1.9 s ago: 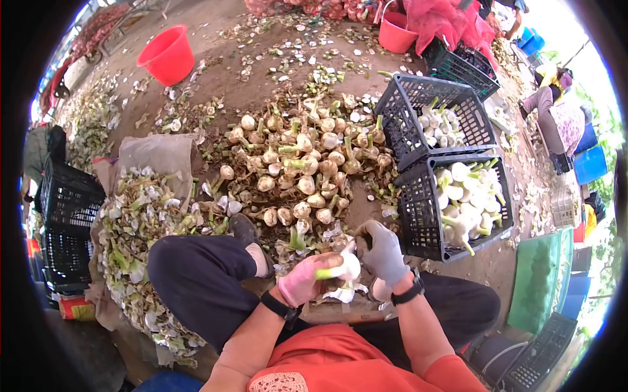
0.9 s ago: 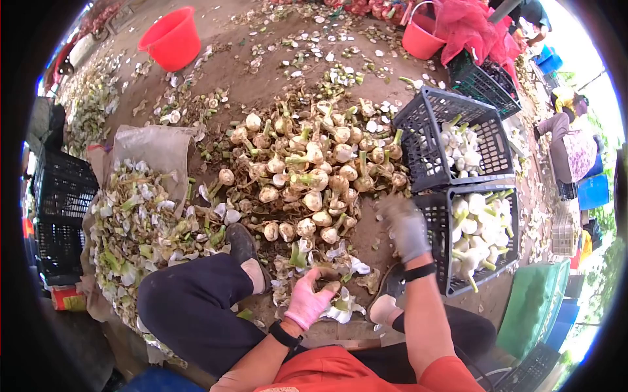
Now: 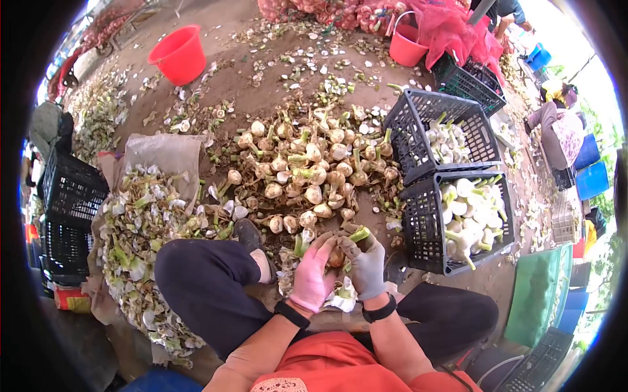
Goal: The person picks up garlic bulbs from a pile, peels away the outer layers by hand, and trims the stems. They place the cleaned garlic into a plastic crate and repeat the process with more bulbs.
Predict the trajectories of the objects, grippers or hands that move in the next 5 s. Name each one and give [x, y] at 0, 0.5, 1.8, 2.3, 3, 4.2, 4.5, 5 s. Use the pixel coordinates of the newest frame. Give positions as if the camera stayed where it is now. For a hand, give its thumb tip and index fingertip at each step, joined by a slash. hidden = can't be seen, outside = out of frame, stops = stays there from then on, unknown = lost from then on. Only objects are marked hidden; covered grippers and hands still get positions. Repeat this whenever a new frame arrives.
large garlic bulb with thick green stem: [337, 256] [334, 262] [331, 253] [351, 267] [342, 263] [453, 142] hidden hidden
small garlic bulb with short stem: [347, 215] [347, 215] [347, 215] [347, 215] [347, 215] [347, 215] [347, 211] [326, 244]
left hand: [332, 270]/[335, 238] [342, 277]/[332, 241] [322, 245]/[329, 236] [352, 279]/[350, 251] [337, 262]/[346, 250] [326, 255]/[319, 241] [332, 257]/[327, 242] [329, 259]/[322, 230]
right hand: [344, 239]/[345, 228] [343, 252]/[342, 241] [356, 258]/[352, 247] [374, 244]/[371, 232] [361, 265]/[358, 252] [414, 182]/[410, 172] [345, 218]/[344, 207] [341, 241]/[331, 234]

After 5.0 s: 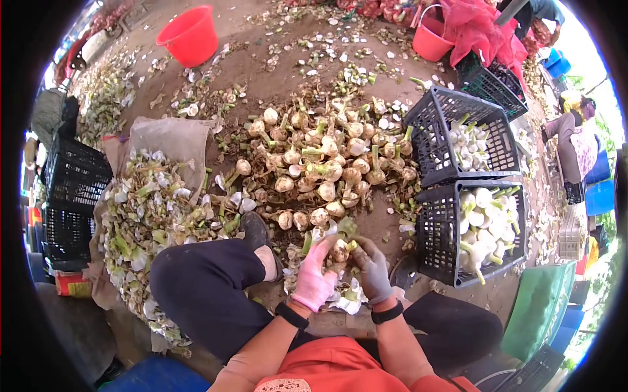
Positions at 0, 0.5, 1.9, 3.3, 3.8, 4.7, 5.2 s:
small garlic bulb with short stem: [339, 252] [340, 265] [347, 270] [349, 275] [347, 283] [344, 271] hidden
left hand: [341, 268]/[336, 237] [339, 281]/[334, 252] [344, 275]/[348, 256] [343, 284]/[351, 262] [336, 278]/[353, 267] [355, 284]/[344, 252] [345, 264]/[337, 244]
right hand: [356, 250]/[345, 240] [353, 259]/[350, 244] [361, 268]/[361, 253] [366, 278]/[362, 265] [368, 270]/[369, 265] [354, 269]/[354, 254] [350, 201]/[345, 188]

